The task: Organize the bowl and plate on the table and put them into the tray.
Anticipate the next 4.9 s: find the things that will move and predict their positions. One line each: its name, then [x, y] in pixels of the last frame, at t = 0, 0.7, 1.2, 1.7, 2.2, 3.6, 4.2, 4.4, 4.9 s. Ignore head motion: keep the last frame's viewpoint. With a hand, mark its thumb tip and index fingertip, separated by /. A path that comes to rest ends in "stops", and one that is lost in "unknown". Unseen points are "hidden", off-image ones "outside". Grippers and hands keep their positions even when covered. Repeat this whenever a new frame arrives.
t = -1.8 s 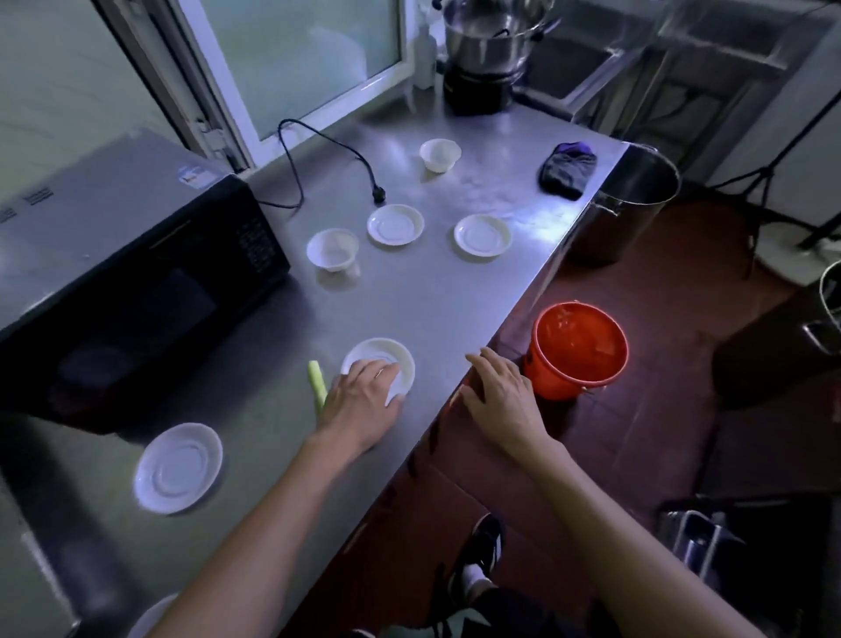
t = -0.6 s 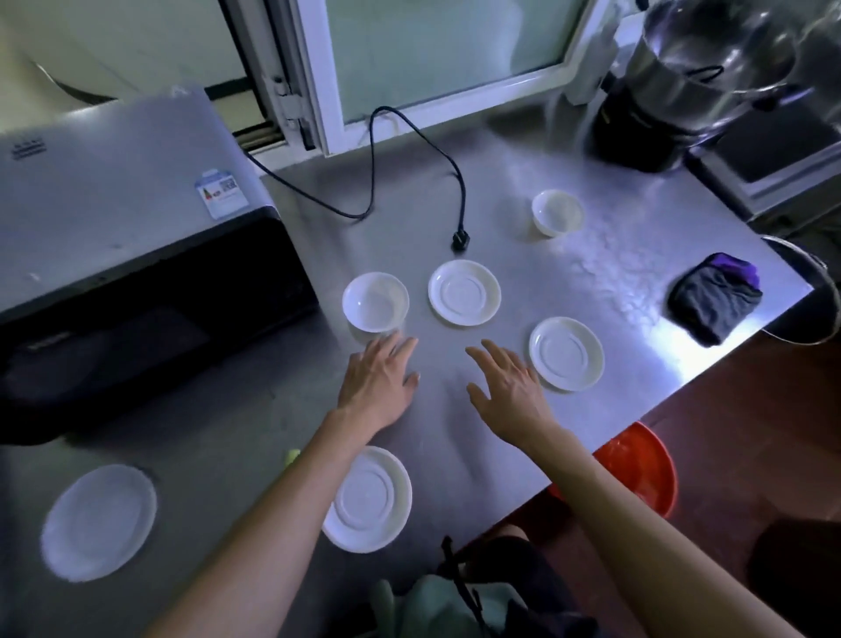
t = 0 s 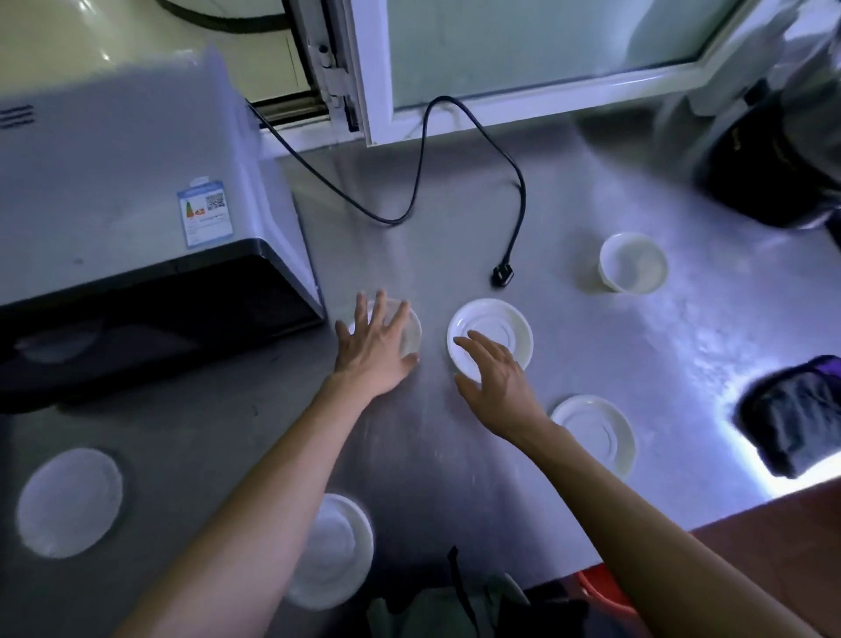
small white bowl: [388, 330] [454, 301] [558, 273] [557, 272] [502, 330] outside outside outside outside
small white bowl: [632, 263] [632, 263] [632, 263] [624, 265] [592, 315] outside outside outside outside
left hand: [417, 353]/[403, 300] [495, 325]/[478, 267] [589, 299]/[581, 243] [585, 296]/[578, 241] [539, 358]/[526, 292] outside outside outside outside
right hand: [460, 376]/[461, 340] [545, 311]/[542, 277] [612, 277]/[620, 244] [593, 290]/[617, 241] [557, 348]/[575, 285] outside outside outside outside

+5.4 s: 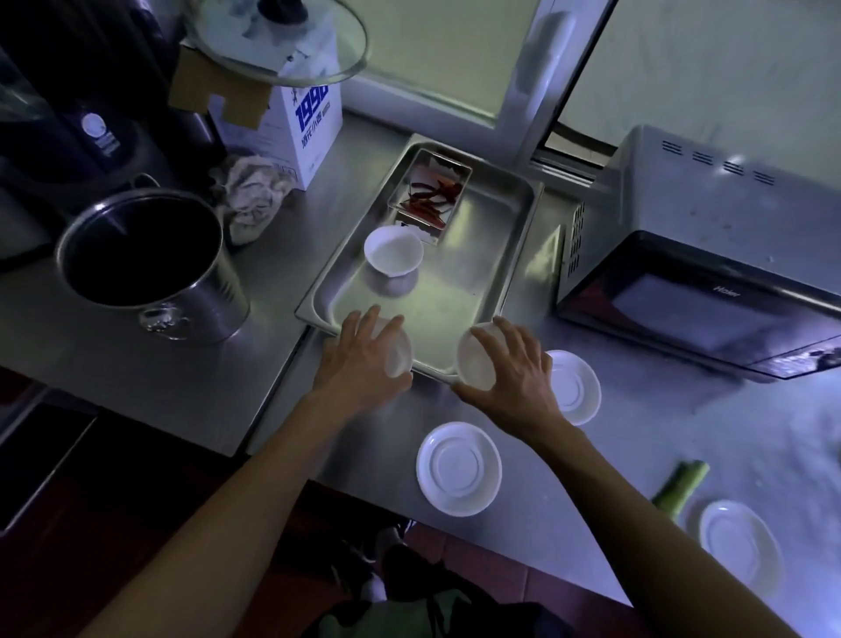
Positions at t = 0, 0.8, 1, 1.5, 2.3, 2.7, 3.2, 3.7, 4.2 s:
small white bowl: [378, 350] [391, 271] [392, 258] [400, 244] [397, 250] hidden hidden hidden hidden
small white bowl: [490, 358] [473, 307] [470, 299] [467, 275] [451, 267] [393, 248] stops
left hand: [410, 378]/[397, 314] [412, 295]/[411, 246] [415, 285]/[412, 237] [419, 268]/[420, 226] [395, 262]/[397, 229] [347, 257]/[346, 234] [350, 257]/[352, 238] [361, 258]/[365, 241] [412, 328]/[417, 302]
right hand: [456, 388]/[477, 331] [444, 320]/[470, 279] [438, 310]/[466, 271] [436, 283]/[467, 250] [417, 273]/[445, 240] [367, 264]/[389, 229] [360, 265]/[386, 239] [365, 258]/[392, 230] [438, 332]/[457, 304]

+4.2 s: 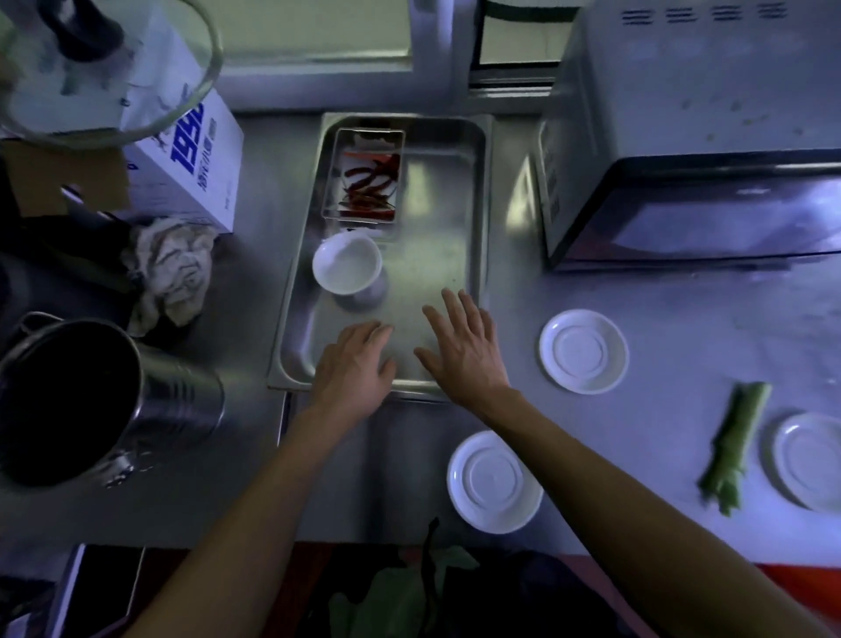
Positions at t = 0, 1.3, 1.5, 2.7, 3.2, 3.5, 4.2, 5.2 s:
small white plate: [494, 481] [494, 481] [494, 472] [706, 476] [682, 397] [679, 382] [721, 438] [547, 405]
small white plate: [583, 351] [583, 351] [583, 351] [583, 351] [583, 351] [583, 351] [592, 385] [422, 384]
left hand: [390, 359]/[386, 325] [437, 487]/[447, 455] [439, 489]/[448, 460] [605, 455]/[606, 413] [613, 391]/[612, 329] [621, 381]/[621, 317] [629, 438]/[631, 364] [471, 425]/[446, 348]
right hand: [421, 350]/[432, 308] [439, 513]/[474, 440] [445, 505]/[476, 435] [650, 501]/[705, 431] [632, 418]/[686, 357] [627, 396]/[686, 344] [663, 460]/[725, 397] [502, 455]/[536, 369]

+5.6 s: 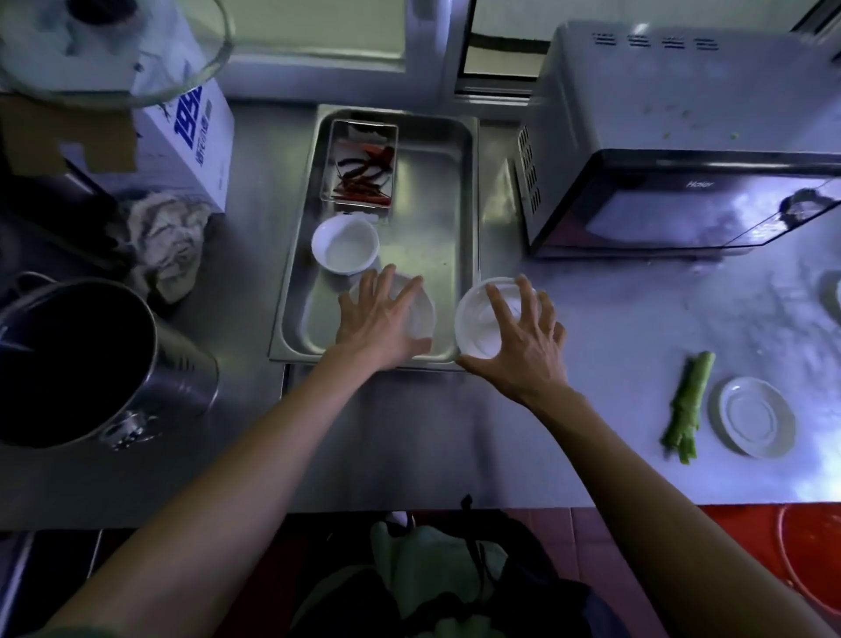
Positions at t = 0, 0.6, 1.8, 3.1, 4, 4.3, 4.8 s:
small white plate: [498, 321] [509, 284] [414, 290] [412, 305] stops
small white plate: [393, 313] [414, 306] hidden hidden hidden hidden hidden
left hand: [432, 347]/[417, 277] [450, 329]/[438, 271] [346, 315]/[337, 281] [374, 319]/[373, 291] [729, 456]/[735, 422] [800, 508]/[811, 464] [774, 472]/[793, 422]
right hand: [456, 363]/[491, 289] [473, 316]/[508, 256] [388, 327]/[399, 259] [398, 324]/[417, 278] [782, 505]/[806, 462] outside [839, 516]/outside

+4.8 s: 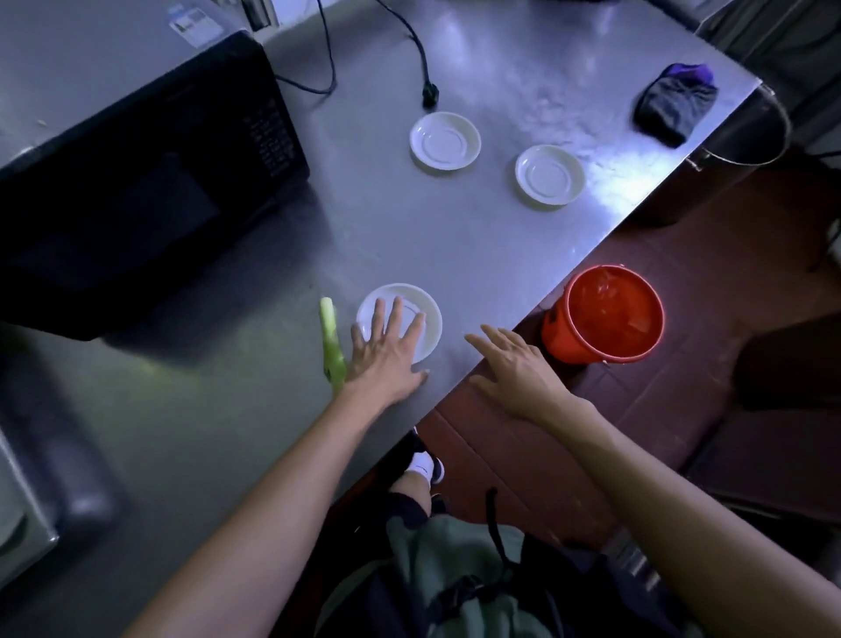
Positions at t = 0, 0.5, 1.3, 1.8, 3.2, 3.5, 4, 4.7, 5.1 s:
small white plate: [399, 322] [402, 321] [472, 213] [490, 203] [376, 437] [321, 576] outside outside outside
small white plate: [549, 175] [549, 175] [549, 175] [547, 171] [435, 332] [375, 437] [212, 582] [21, 595] [47, 508]
left hand: [427, 367]/[416, 311] [434, 349]/[424, 284] [512, 233]/[488, 178] [532, 219]/[502, 170] [437, 425]/[361, 394] [388, 546]/[288, 547] outside outside [14, 616]/outside
right hand: [474, 374]/[469, 330] [462, 318]/[456, 281] [533, 209]/[522, 183] [533, 195]/[527, 147] [442, 391]/[391, 322] [387, 500]/[310, 439] [253, 633]/[150, 600] outside [57, 567]/outside

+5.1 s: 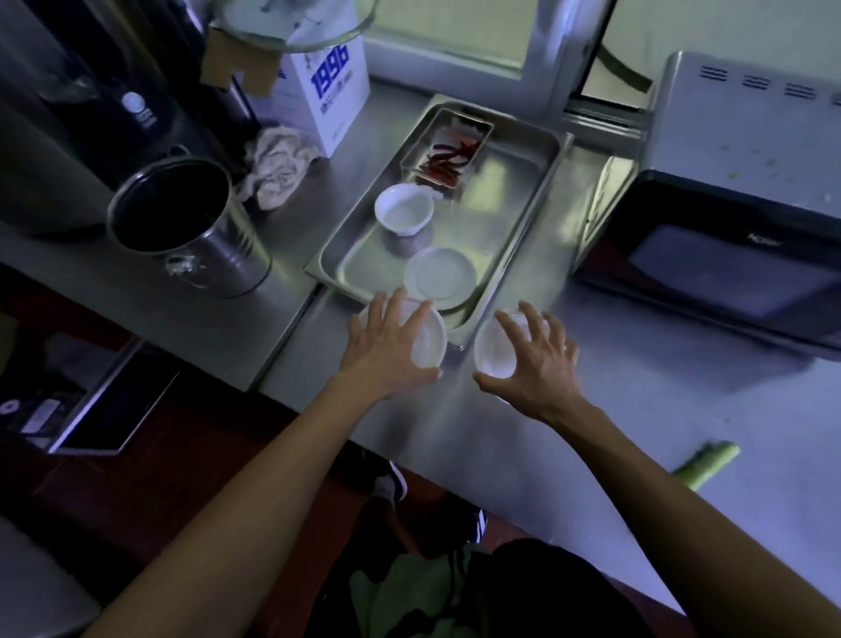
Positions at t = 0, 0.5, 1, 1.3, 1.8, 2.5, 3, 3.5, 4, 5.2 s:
small white plate: [405, 338] [416, 267] [437, 275] [442, 276] [441, 273] hidden hidden hidden hidden hidden
small white plate: [515, 351] [499, 298] [517, 295] [519, 285] [511, 272] [436, 274] [437, 277] [438, 279] [438, 279] hidden
left hand: [443, 370]/[428, 296] [437, 308]/[447, 244] [453, 307]/[468, 253] [454, 311]/[470, 257] [450, 301]/[458, 254] [376, 273]/[384, 248] [372, 269]/[381, 245] [433, 275]/[444, 252] [583, 436]/[611, 401] outside
right hand: [477, 377]/[501, 312] [453, 310]/[497, 267] [473, 294]/[524, 264] [474, 286]/[524, 256] [464, 276]/[513, 239] [396, 283]/[430, 242] [397, 283]/[432, 245] [452, 284]/[480, 255] [630, 491]/[685, 465] outside

